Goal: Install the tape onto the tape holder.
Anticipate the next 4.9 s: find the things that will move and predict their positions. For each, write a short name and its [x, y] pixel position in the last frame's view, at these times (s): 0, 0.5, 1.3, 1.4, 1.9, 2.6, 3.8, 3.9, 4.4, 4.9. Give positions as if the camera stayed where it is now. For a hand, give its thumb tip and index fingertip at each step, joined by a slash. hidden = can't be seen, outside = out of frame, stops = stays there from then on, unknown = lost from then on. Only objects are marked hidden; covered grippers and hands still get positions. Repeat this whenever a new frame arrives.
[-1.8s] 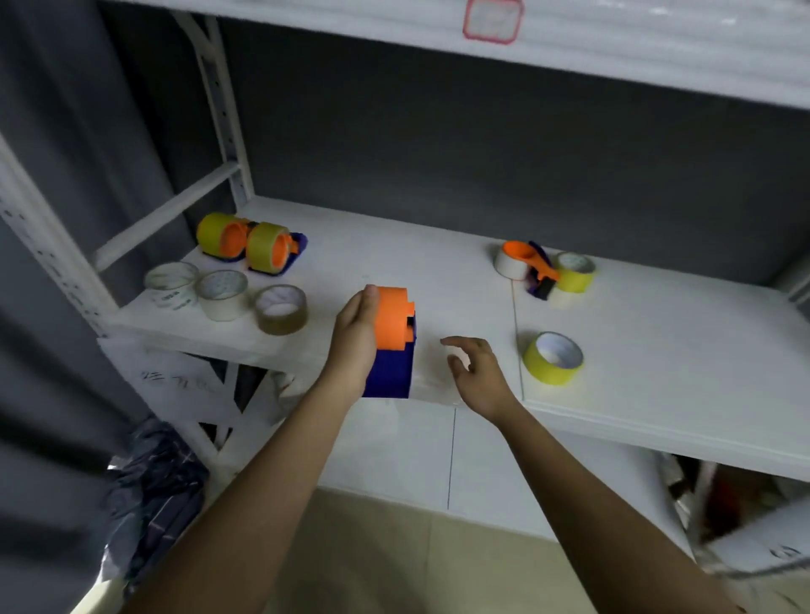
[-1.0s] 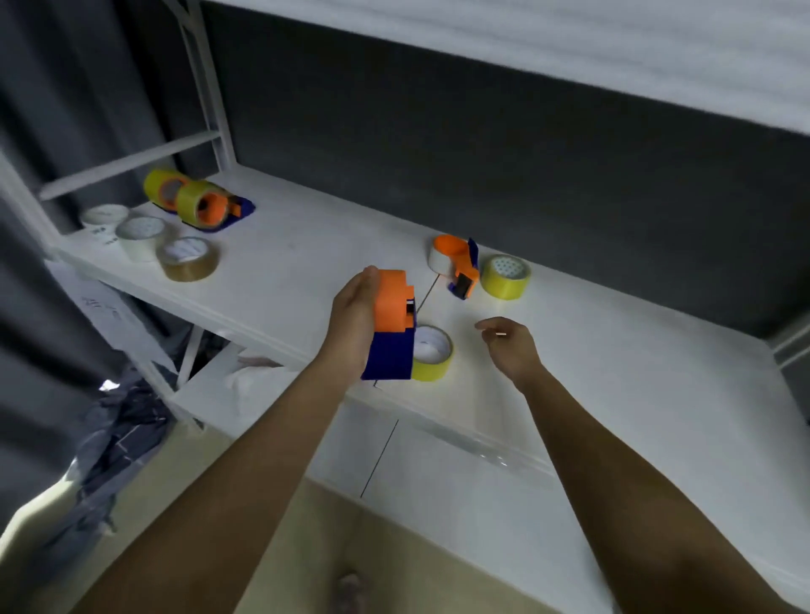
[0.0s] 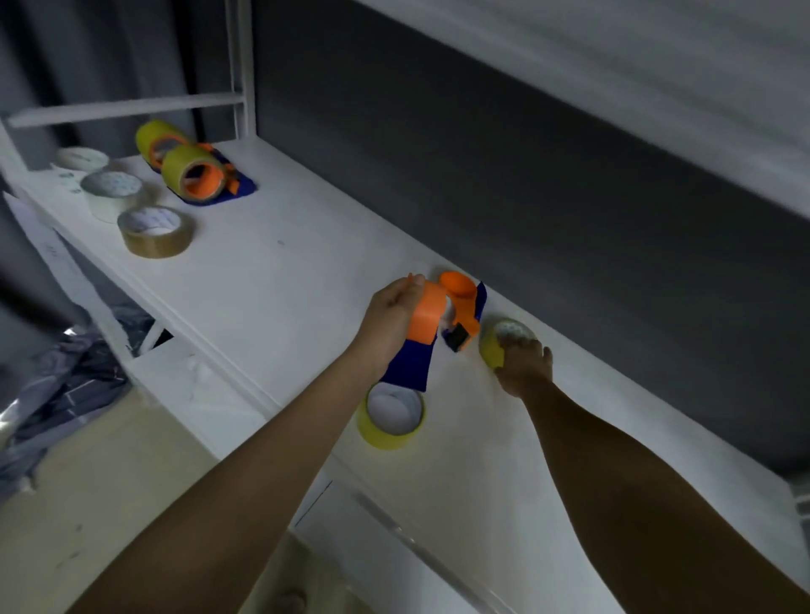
orange and blue tape dispenser: [420, 334] [461, 397] [430, 493] [413, 497] [382, 546] [461, 547] [438, 510] [434, 508] [405, 504] [444, 453]
yellow tape roll: [505, 341] [512, 366] [484, 442] [469, 450] [443, 514] [462, 496] [437, 453] [436, 449] [436, 425] [405, 432]
left hand: [421, 270]/[438, 286] [457, 324]/[483, 341] [424, 382]/[462, 392] [415, 378]/[451, 408] [467, 508]/[452, 488] [475, 461]/[488, 441] [455, 417]/[468, 430] [449, 425]/[465, 426] [445, 402]/[450, 400] [393, 384]/[422, 412]
right hand: [505, 368]/[513, 333] [525, 367]/[531, 363] [520, 448]/[525, 391] [513, 454]/[526, 398] [515, 533]/[473, 472] [582, 464]/[482, 430] [517, 385]/[453, 418] [524, 381]/[458, 399] [430, 439]/[477, 386] [354, 507]/[448, 390]

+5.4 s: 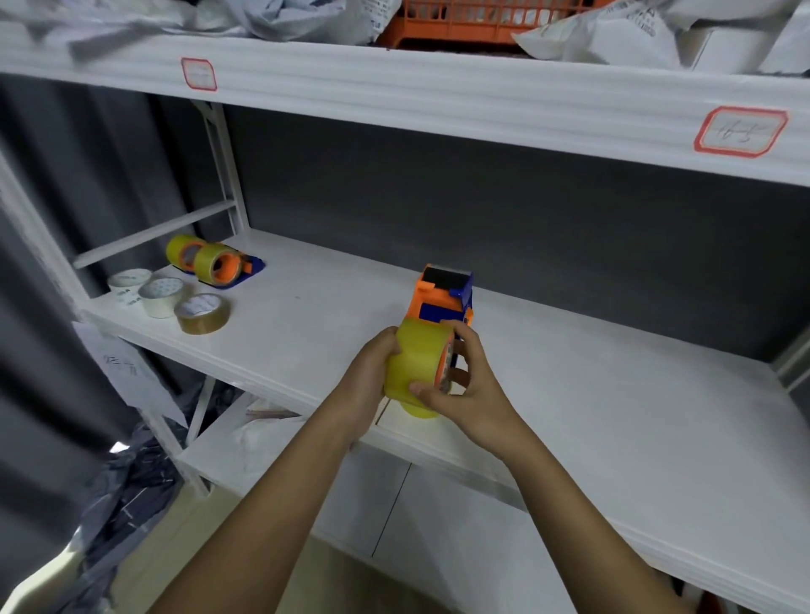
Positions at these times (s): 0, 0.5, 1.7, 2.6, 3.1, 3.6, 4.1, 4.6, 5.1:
orange and blue tape dispenser: [438, 319] [439, 317] [398, 321] [393, 320] [392, 327] [389, 351] [390, 377] [388, 396] [392, 398]
yellow tape roll: [419, 362] [422, 361] [393, 357] [382, 356] [383, 361] [384, 368] [390, 375] [391, 385] [394, 388]
left hand: [399, 340]/[426, 335] [398, 340]/[427, 330] [377, 343]/[395, 332] [368, 332]/[387, 328] [367, 336]/[384, 337] [373, 336]/[387, 346] [386, 344]/[392, 351] [389, 353]/[401, 357] [390, 342]/[392, 360]
right hand: [409, 380]/[440, 320] [413, 368]/[442, 316] [424, 353]/[419, 338] [405, 348]/[400, 332] [411, 329]/[403, 330] [407, 345]/[401, 347] [408, 331]/[403, 335] [409, 332]/[404, 341] [418, 332]/[414, 343]

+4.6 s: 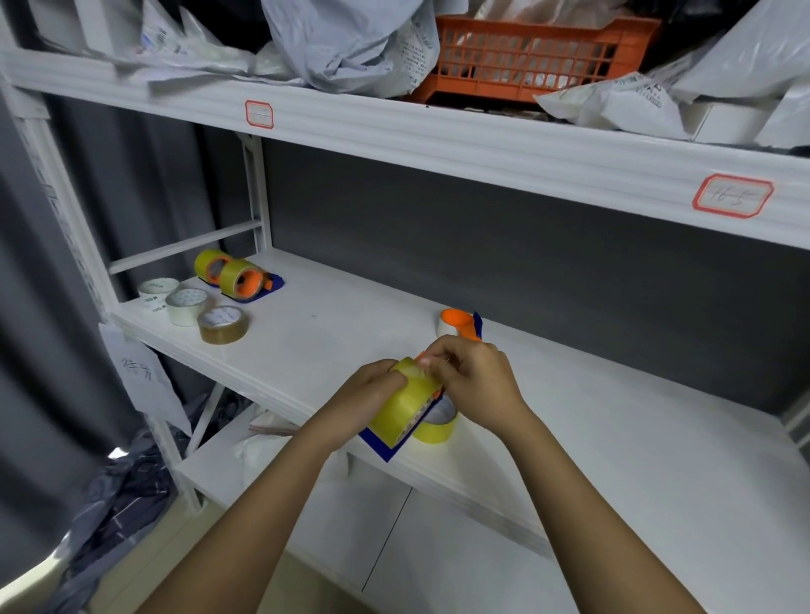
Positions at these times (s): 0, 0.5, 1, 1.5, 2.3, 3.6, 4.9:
orange and blue tape dispenser: [400, 414] [404, 417] [416, 419] [446, 434] [511, 394] [459, 410] [444, 346]
yellow tape roll: [404, 404] [406, 407] [416, 412] [447, 429] [489, 425] [435, 429] [417, 384]
left hand: [404, 373]/[415, 378] [405, 363]/[406, 380] [417, 374]/[408, 399] [453, 384]/[468, 390] [492, 398]/[499, 411] [448, 378]/[456, 395] [432, 345]/[416, 367]
right hand: [424, 354]/[419, 362] [433, 355]/[428, 365] [445, 374]/[431, 385] [460, 387]/[460, 399] [522, 370]/[524, 378] [463, 354]/[461, 364] [479, 302]/[480, 317]

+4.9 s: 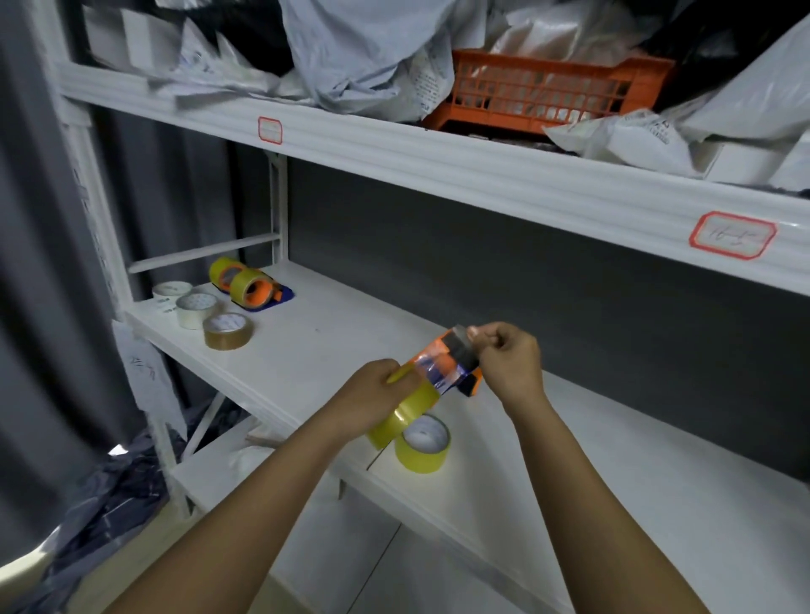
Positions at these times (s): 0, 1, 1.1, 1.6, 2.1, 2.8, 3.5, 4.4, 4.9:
orange and blue tape dispenser: [433, 370] [417, 383] [424, 394] [453, 446] [470, 472] [486, 454] [480, 422] [467, 407] [462, 400]
yellow tape roll: [402, 408] [400, 424] [411, 421] [440, 452] [455, 458] [463, 453] [455, 434] [439, 424] [433, 420]
left hand: [421, 368]/[402, 389] [433, 409]/[401, 396] [445, 439]/[404, 407] [457, 466]/[440, 419] [483, 468]/[459, 443] [488, 469]/[463, 436] [478, 448]/[448, 412] [462, 438]/[435, 398] [458, 441]/[430, 400]
right hand: [475, 328]/[474, 343] [448, 336]/[445, 347] [450, 346]/[446, 355] [479, 412]/[472, 419] [496, 421]/[486, 423] [531, 414]/[523, 418] [560, 400]/[557, 412] [537, 371]/[531, 380] [518, 349]/[513, 356]

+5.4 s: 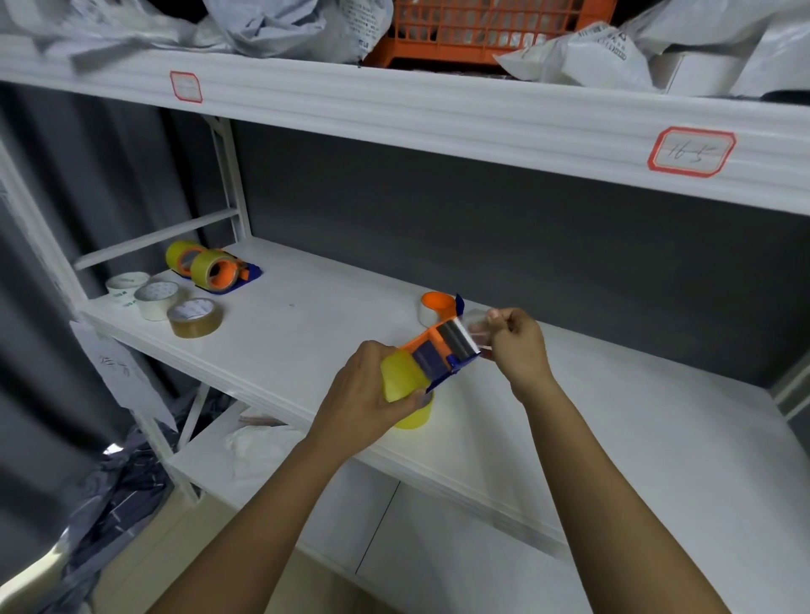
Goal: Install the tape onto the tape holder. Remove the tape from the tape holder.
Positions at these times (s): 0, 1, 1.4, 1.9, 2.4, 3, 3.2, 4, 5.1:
orange and blue tape dispenser: [430, 358] [397, 354] [383, 345] [378, 342] [375, 329] [366, 345] [317, 339] [243, 297] [251, 287]
yellow tape roll: [402, 377] [369, 381] [359, 372] [356, 366] [356, 360] [349, 387] [305, 379] [223, 314] [235, 283]
left hand: [431, 398]/[402, 361] [399, 379]/[375, 347] [387, 374]/[360, 340] [383, 372]/[355, 336] [381, 351]/[352, 321] [358, 353]/[345, 331] [304, 332]/[290, 327] [184, 300]/[197, 298] [169, 257]/[179, 260]
right hand: [494, 310]/[485, 320] [436, 325]/[429, 317] [427, 299]/[421, 311] [417, 305]/[409, 303] [423, 340]/[416, 330] [381, 302]/[374, 289] [346, 318]/[335, 318] [217, 301]/[230, 301] [231, 259]/[262, 270]

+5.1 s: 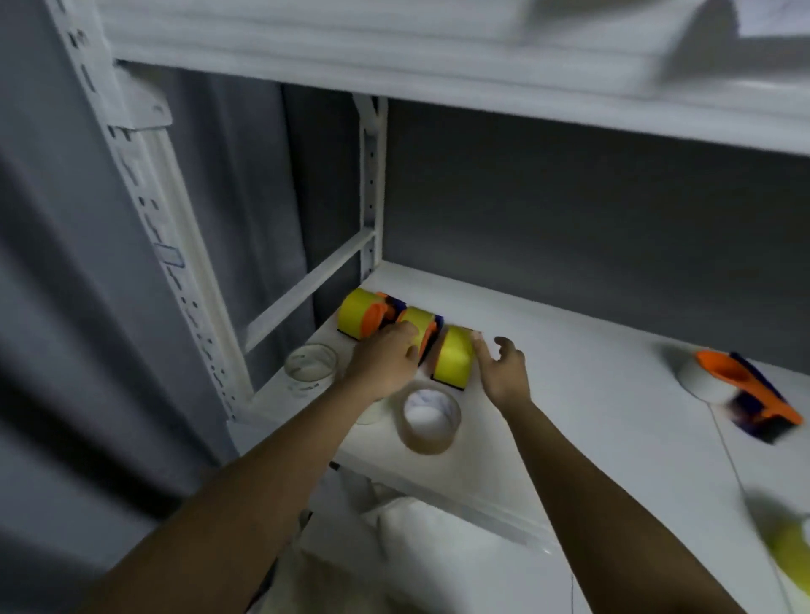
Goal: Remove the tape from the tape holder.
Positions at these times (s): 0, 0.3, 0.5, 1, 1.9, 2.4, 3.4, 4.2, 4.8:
orange and blue tape dispenser: [749, 394] [749, 394] [749, 394] [749, 394] [757, 392] outside [731, 460] [688, 467] [672, 510]
white tape roll: [706, 380] [706, 380] [706, 380] [706, 380] [709, 385] [742, 430] [672, 394] [641, 403] [642, 444]
left hand: [412, 343]/[414, 342] [480, 351]/[489, 340] [550, 378]/[563, 360] [759, 453]/[760, 434] [782, 433]/[762, 416] outside outside/[735, 361] [696, 417]/[668, 373] [693, 410]/[715, 442]
right hand: [476, 333]/[495, 338] [517, 381]/[527, 358] [582, 417]/[587, 391] outside [775, 417]/[790, 401] outside outside/[768, 419] [733, 465]/[754, 412] [734, 456]/[729, 412]

